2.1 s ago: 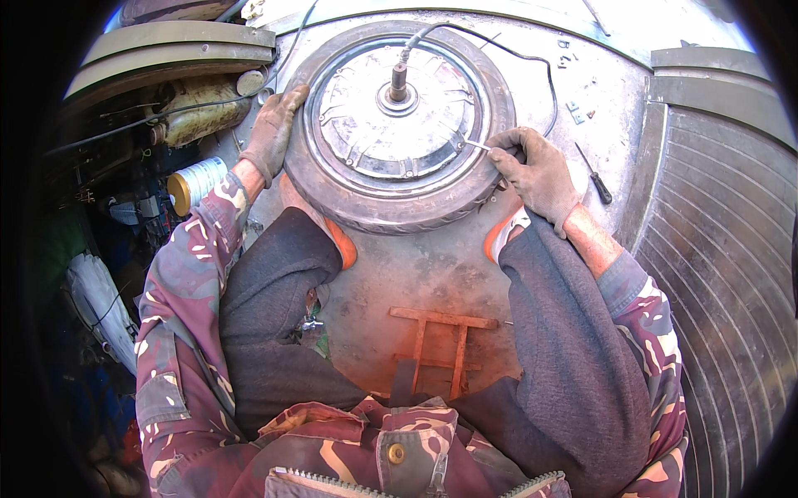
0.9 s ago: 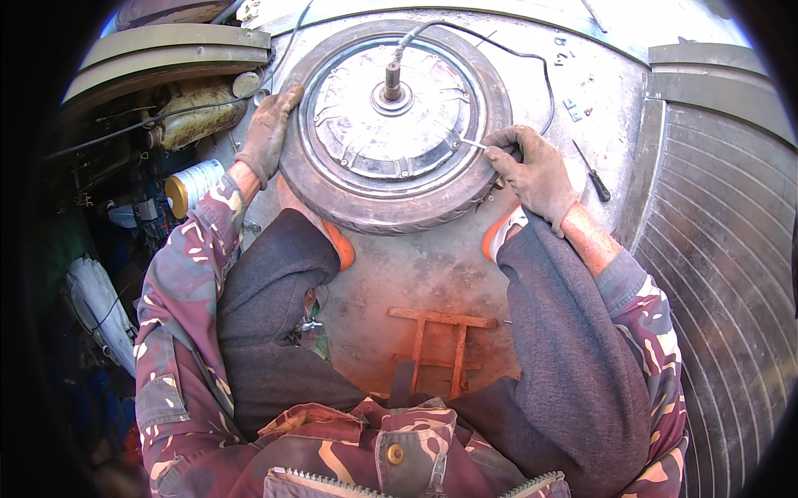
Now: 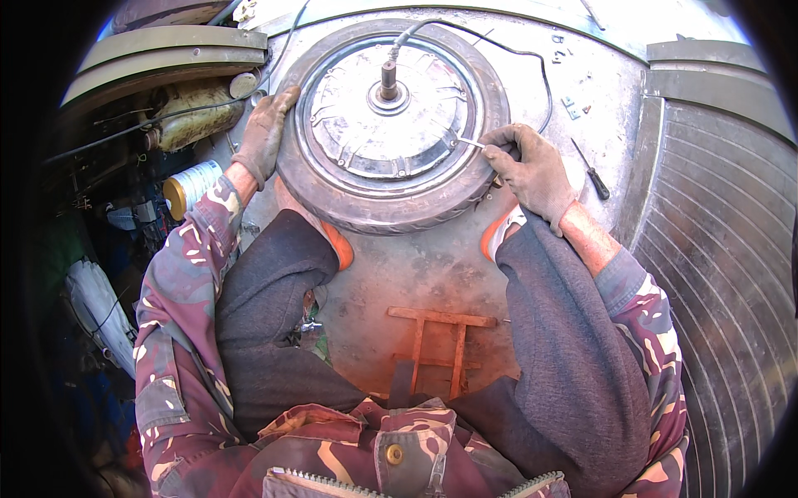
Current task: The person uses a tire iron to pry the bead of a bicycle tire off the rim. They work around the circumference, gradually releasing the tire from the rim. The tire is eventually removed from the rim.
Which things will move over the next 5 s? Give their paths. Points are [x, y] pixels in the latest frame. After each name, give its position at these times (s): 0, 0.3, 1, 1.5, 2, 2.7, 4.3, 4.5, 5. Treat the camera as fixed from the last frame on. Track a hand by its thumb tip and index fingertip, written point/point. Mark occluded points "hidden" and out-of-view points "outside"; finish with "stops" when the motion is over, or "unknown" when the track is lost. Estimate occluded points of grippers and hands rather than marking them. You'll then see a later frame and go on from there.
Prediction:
hub motor wheel with tire: [391, 123] [389, 123] [385, 123] [382, 122] [379, 122] [376, 121] [365, 113] [354, 113] [391, 161]
small metal hex key: [473, 143] [470, 143] [464, 141] [458, 141] [450, 140] [441, 139] [413, 130] [420, 117] [244, 482]
left hand: [290, 94]/[292, 96] [289, 92]/[290, 98] [284, 99]/[290, 92] [284, 100]/[287, 93] [283, 96]/[281, 97] [280, 94]/[276, 96] [284, 94]/[261, 82] [273, 92]/[268, 75] [301, 380]/[297, 283]
right hand: [486, 152]/[490, 145] [483, 151]/[487, 145] [478, 149]/[481, 143] [471, 149]/[477, 145] [463, 148]/[479, 146] [446, 144]/[476, 148] [423, 142]/[432, 136] [436, 138]/[442, 133] outside/[266, 491]

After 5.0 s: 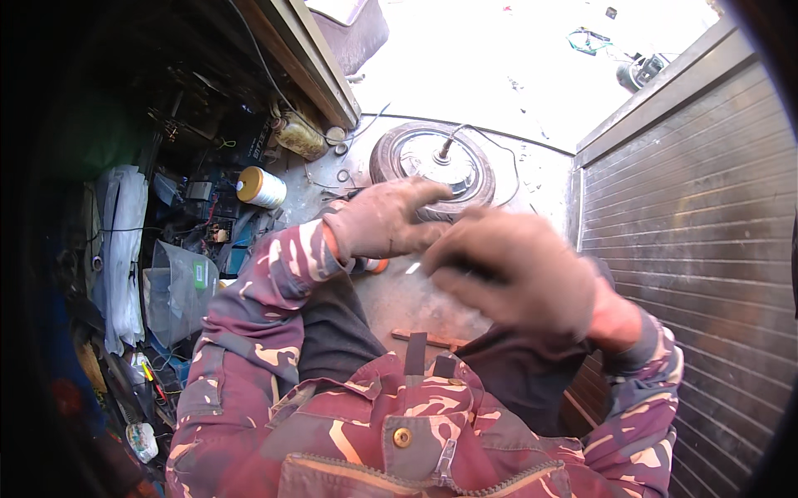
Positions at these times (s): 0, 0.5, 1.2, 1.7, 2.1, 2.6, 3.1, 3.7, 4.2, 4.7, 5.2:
hub motor wheel with tire: [433, 164] [433, 164] [433, 164] [433, 164] [466, 161] [460, 162] [475, 139] [488, 129] [487, 129] [478, 132] [474, 133]
small metal hex key: [414, 268] [398, 258] [397, 272] [537, 158] [518, 212] [507, 200] [506, 189] [505, 175] [498, 185] [494, 182] [492, 183]
left hand: [446, 231]/[447, 191] [491, 196]/[478, 164] [456, 168]/[439, 152] [396, 143]/[386, 142] [393, 147]/[387, 151] [396, 153]/[394, 155] [409, 142]/[403, 156] [408, 132]/[408, 135] [406, 131]/[404, 133] [398, 131]/[398, 135] [398, 131]/[393, 136]
right hand: [448, 275]/[443, 262] [417, 280]/[412, 269] [415, 284]/[411, 271] [536, 155]/[529, 162] [518, 205]/[513, 205] [510, 201]/[504, 205] [515, 158]/[507, 161] [511, 179]/[509, 181] [505, 187]/[504, 188] [504, 184]/[502, 181] [500, 186]/[500, 183]

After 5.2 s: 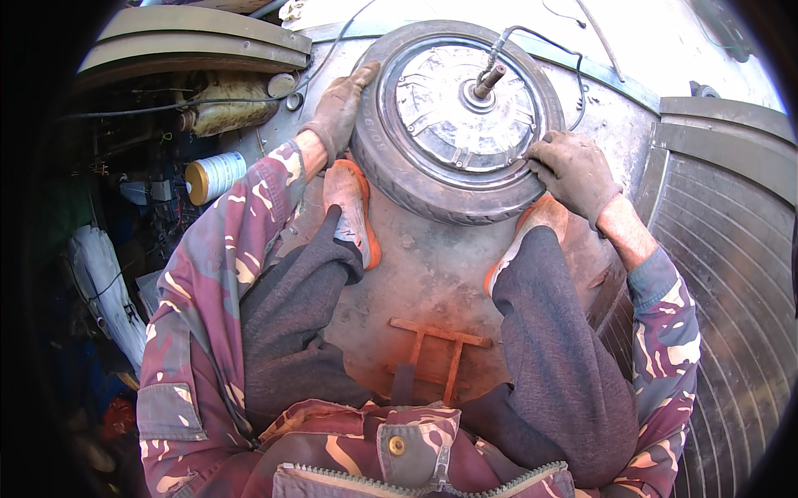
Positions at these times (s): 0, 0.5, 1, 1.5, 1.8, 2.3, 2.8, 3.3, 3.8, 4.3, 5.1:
small metal hex key: [522, 158] [517, 163] [520, 165] [516, 161] [514, 152] [525, 130] [527, 130] [533, 135] [535, 145] [534, 151] [533, 162]
left hand: [368, 69]/[372, 69] [373, 66]/[365, 81] [373, 68]/[370, 72] [373, 67]/[378, 69] [366, 81]/[360, 89] [361, 106]/[356, 113] [362, 111]/[348, 123] [367, 111]/[351, 121] [367, 85]/[371, 81] [377, 97]/[355, 94] [369, 93]/[364, 90]
right hand: [536, 165]/[536, 159] [519, 163]/[537, 169] [526, 173]/[548, 182] [520, 166]/[542, 174] [520, 154]/[541, 166] [530, 128]/[554, 138] [531, 125]/[556, 137] [535, 132]/[561, 151] [537, 141]/[564, 161] [537, 149]/[560, 166] [541, 168]/[541, 159]

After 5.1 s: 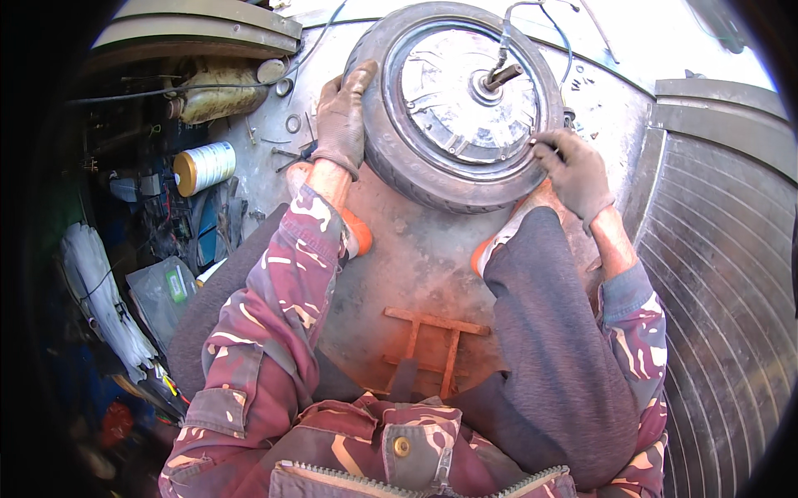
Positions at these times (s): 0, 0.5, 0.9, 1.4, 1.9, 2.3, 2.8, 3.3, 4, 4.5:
small metal hex key: [531, 141] [510, 156] [509, 157] stops
right hand: [540, 147]/[539, 138] [524, 163]/[520, 154] [521, 163]/[521, 155] [516, 166]/[523, 164] [521, 164]/[521, 157] [524, 163]/[524, 159] [519, 163]/[521, 154] stops

